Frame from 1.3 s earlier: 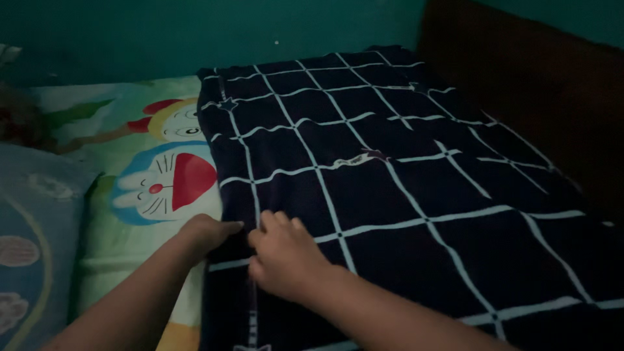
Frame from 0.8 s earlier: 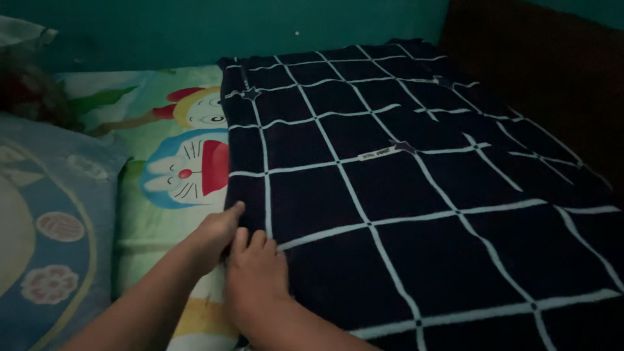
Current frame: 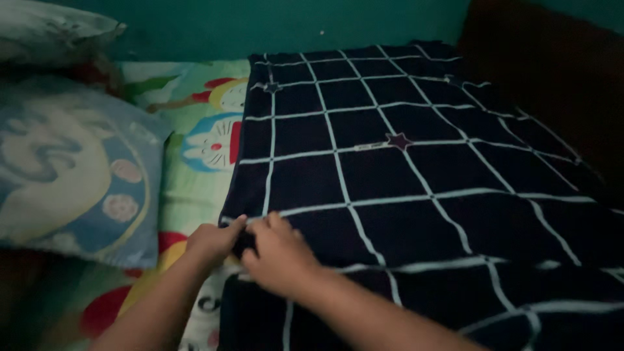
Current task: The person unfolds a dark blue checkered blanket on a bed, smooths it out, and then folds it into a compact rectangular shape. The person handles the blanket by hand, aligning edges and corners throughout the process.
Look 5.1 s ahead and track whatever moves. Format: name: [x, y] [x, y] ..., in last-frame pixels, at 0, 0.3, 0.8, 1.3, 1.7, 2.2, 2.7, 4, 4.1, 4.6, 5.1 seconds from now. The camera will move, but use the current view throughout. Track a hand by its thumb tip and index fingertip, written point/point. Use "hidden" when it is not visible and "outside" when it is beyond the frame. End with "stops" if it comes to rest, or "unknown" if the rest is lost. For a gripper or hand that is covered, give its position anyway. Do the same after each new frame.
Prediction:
dark blue checkered blanket: [405, 185] [407, 197] [420, 227] [434, 267] [440, 271] [471, 335] [460, 299] [461, 339] [474, 341] [491, 349] outside
left hand: [246, 218]/[223, 249] [242, 240]/[238, 273] [249, 312]/[259, 321] outside outside outside outside outside outside outside outside
right hand: [247, 255]/[251, 230] [239, 282]/[242, 264] outside/[246, 300] outside outside outside outside outside outside outside outside

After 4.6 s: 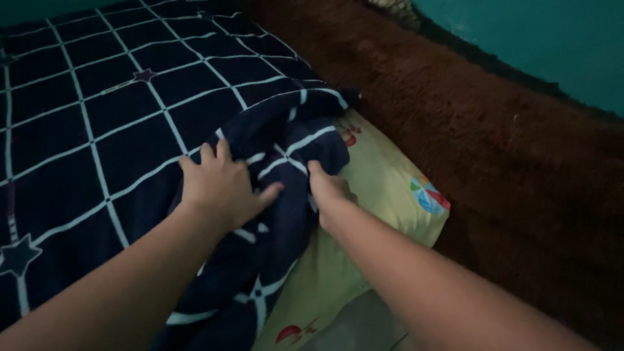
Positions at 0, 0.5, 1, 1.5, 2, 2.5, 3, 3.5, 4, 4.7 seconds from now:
dark blue checkered blanket: [156, 161] [172, 165] [239, 162] [295, 172] [308, 184] [301, 159] [308, 147] [327, 157] [339, 161] [343, 155]
left hand: [280, 192]/[235, 179] [343, 242]/[288, 168] [402, 202]/[355, 163] [448, 238]/[395, 192] [441, 232]/[416, 198] [395, 180]/[376, 152] [370, 167]/[370, 143] [394, 194]/[410, 140] [406, 178]/[409, 161] [423, 176]/[405, 146]
right hand: [311, 162]/[321, 182] [338, 152]/[311, 170] [427, 184]/[407, 187] [500, 255]/[503, 235] [439, 213]/[455, 177] [399, 183]/[408, 153] [380, 153]/[381, 168] [401, 161]/[404, 158] [435, 178]/[435, 178] [427, 162]/[428, 167]

